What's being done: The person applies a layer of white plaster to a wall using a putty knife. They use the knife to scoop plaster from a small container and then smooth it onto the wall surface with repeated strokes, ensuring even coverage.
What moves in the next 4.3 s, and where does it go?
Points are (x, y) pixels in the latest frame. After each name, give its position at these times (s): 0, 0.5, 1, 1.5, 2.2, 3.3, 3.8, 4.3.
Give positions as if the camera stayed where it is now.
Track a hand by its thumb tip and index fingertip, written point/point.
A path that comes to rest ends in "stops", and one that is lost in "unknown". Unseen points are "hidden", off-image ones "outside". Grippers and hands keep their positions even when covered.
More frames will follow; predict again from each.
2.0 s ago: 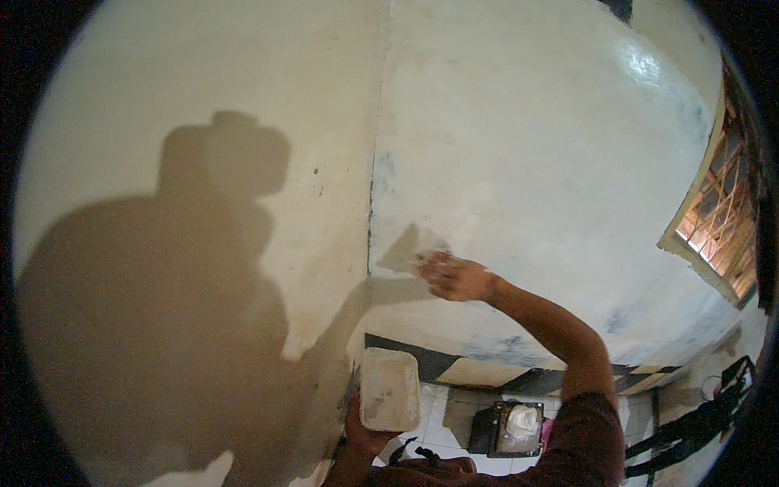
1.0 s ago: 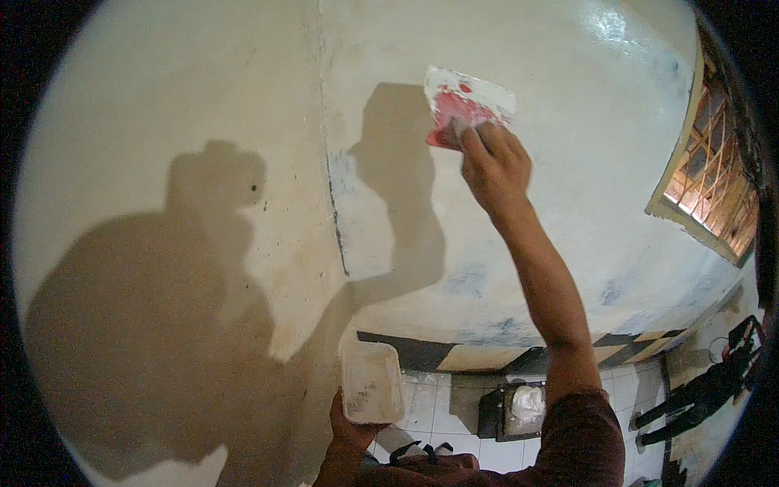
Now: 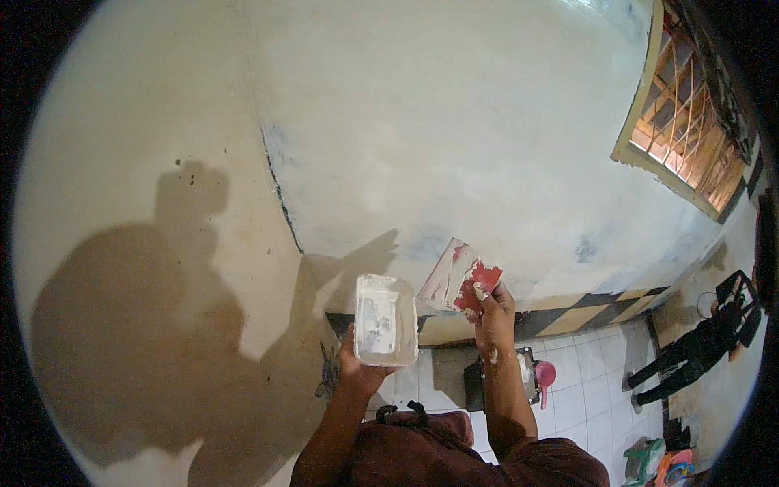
red putty knife: (460, 280) (469, 320) (486, 321) (460, 314) (421, 277) (416, 203) (401, 185) (388, 187)
small rectangular plaster container: (386, 320) (430, 299) (463, 307) (435, 305) (358, 327) (333, 374) (342, 369) (334, 366)
left hand: (354, 328)/(382, 315) (394, 300)/(416, 295) (437, 302)/(448, 303) (412, 300)/(422, 300) (330, 334)/(357, 319) (305, 385)/(330, 364) (316, 382)/(338, 361) (306, 376)/(330, 354)
right hand: (476, 287)/(476, 275) (483, 318)/(479, 314) (499, 320)/(496, 316) (468, 312)/(465, 309) (429, 283)/(430, 275) (423, 243)/(416, 230) (410, 224)/(409, 219) (396, 212)/(380, 194)

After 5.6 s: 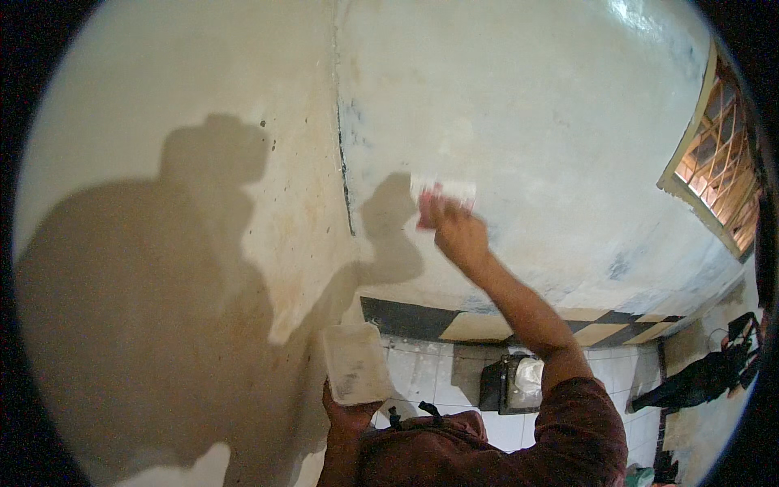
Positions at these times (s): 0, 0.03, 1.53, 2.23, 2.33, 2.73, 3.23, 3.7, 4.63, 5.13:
red putty knife: (443, 202) (446, 184) (439, 232) (452, 223) (439, 252) (471, 95) (409, 261) (433, 210) (458, 228) (487, 236)
small rectangular plaster container: (357, 364) (359, 363) (361, 363) (368, 359) (357, 361) (367, 361) (354, 366) (368, 358) (377, 367) (400, 367)
left hand: (329, 372)/(353, 353) (332, 373)/(355, 354) (331, 368)/(357, 349) (346, 371)/(365, 351) (336, 370)/(355, 351) (337, 370)/(362, 351) (327, 373)/(354, 355) (337, 366)/(364, 348) (358, 381)/(379, 360) (402, 380)/(399, 357)
right hand: (431, 223)/(434, 197) (435, 206)/(438, 179) (423, 252)/(428, 224) (425, 247)/(434, 226) (425, 265)/(431, 248) (472, 129)/(460, 112) (408, 275)/(401, 256) (449, 244)/(433, 226) (474, 256)/(459, 237) (490, 260)/(484, 241)

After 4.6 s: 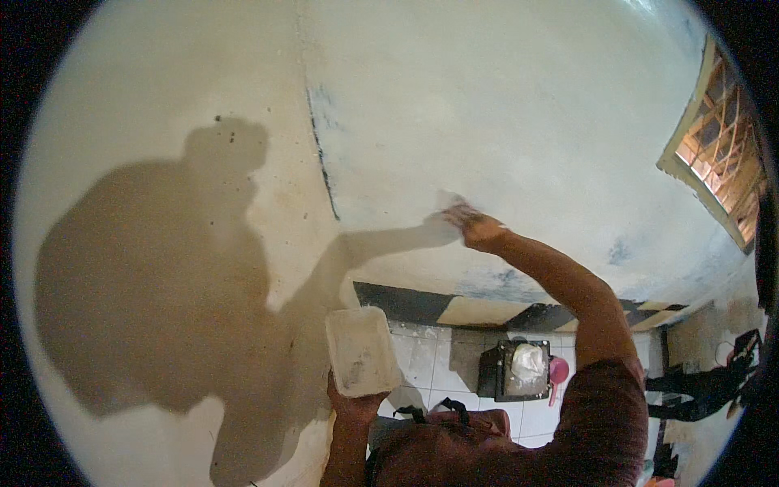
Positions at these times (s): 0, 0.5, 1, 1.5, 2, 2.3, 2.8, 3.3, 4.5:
red putty knife: (452, 208) (478, 217) (455, 277) (483, 211) (472, 239) (425, 253) (498, 266) (421, 214) (498, 247)
small rectangular plaster container: (362, 352) (384, 352) (337, 357) (364, 343) (358, 339) (354, 339) (367, 342) (343, 347) (350, 353)
left hand: (341, 366)/(365, 345) (384, 366)/(384, 342) (310, 364)/(341, 348) (331, 348)/(360, 334) (327, 341)/(358, 329) (321, 341)/(353, 328) (331, 347)/(362, 336) (332, 370)/(347, 349) (321, 361)/(351, 347)
right hand: (469, 238)/(453, 217) (482, 242)/(475, 222) (458, 291)/(454, 276) (472, 234)/(478, 224) (466, 259)/(473, 249) (415, 268)/(420, 254) (488, 275)/(495, 272) (407, 235)/(414, 231) (480, 255)/(483, 263)

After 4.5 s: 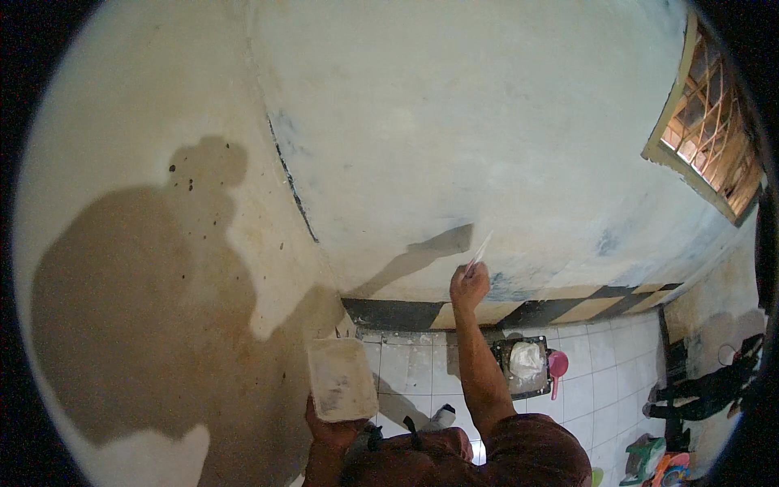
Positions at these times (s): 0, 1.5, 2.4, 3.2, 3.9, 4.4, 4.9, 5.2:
red putty knife: (478, 254) (536, 277) (452, 250) (450, 286) (364, 299) (446, 249) (460, 295) (476, 247)
small rectangular plaster container: (341, 379) (443, 302) (345, 373) (348, 368) (340, 378) (336, 384) (342, 383) (345, 381)
left hand: (313, 389)/(341, 373) (407, 306)/(441, 297) (319, 384)/(342, 363) (321, 376)/(348, 360) (313, 386)/(339, 369) (312, 393)/(339, 375) stops
right hand: (461, 265)/(464, 272) (542, 290)/(543, 277) (432, 253)/(435, 259) (450, 288)/(447, 291) (378, 308)/(382, 304) (437, 254)/(441, 254) (460, 290)/(452, 299) (447, 250)/(447, 254)

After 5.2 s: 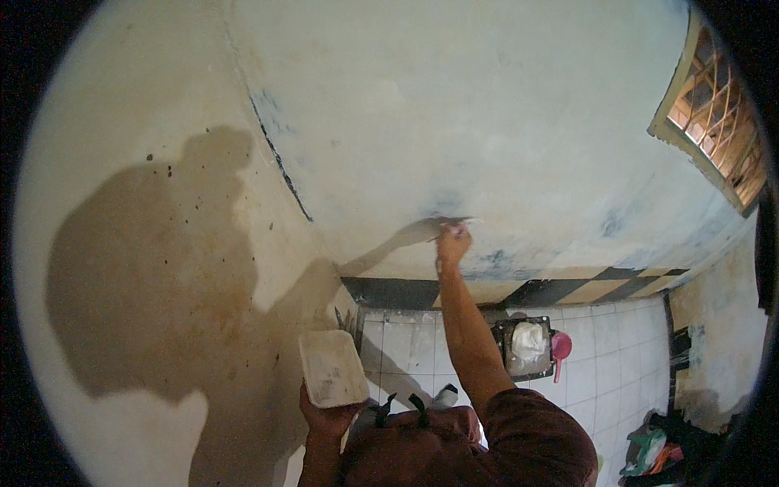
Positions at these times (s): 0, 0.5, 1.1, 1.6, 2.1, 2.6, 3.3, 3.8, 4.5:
red putty knife: (460, 224) (444, 236) (458, 226) (423, 231) (485, 252) (373, 257) (457, 267) (406, 242) (415, 229)
small rectangular plaster container: (332, 368) (331, 364) (342, 361) (343, 341) (351, 323) (334, 328) (341, 344) (329, 338) (343, 327)
left hand: (301, 383)/(326, 365) (301, 374)/(329, 355) (313, 367)/(342, 350) (313, 350)/(345, 330) (318, 331)/(350, 315) (304, 335)/(334, 317) (313, 351)/(340, 337) (302, 345)/(323, 327) (317, 334)/(338, 319)
right hand: (431, 229)/(431, 233) (427, 253)/(429, 244) (446, 234)/(451, 233) (415, 254)/(413, 251) (468, 265)/(471, 267) (375, 273)/(377, 266) (447, 271)/(452, 269) (389, 267)/(389, 260) (395, 247)/(398, 247)

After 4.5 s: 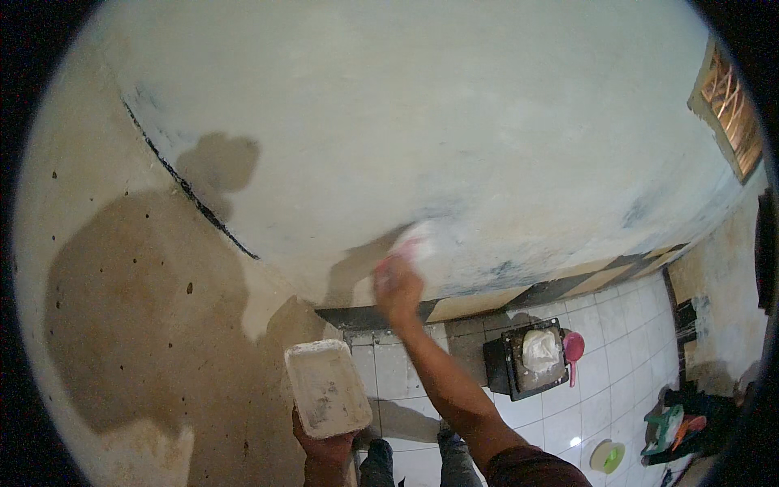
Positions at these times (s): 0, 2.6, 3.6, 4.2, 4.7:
red putty knife: (409, 247) (532, 340) (513, 350) (465, 384) (461, 374)
small rectangular plaster container: (327, 388) (433, 420) (384, 384) (366, 371) (398, 368)
left hand: (294, 401)/(320, 378) (398, 436)/(431, 399) (330, 402)/(374, 373) (292, 382)/(350, 351) (327, 382)/(368, 351)
right hand: (385, 274)/(389, 273) (546, 345)/(538, 339) (539, 353)/(528, 341) (492, 387)/(480, 368) (486, 378)/(481, 357)

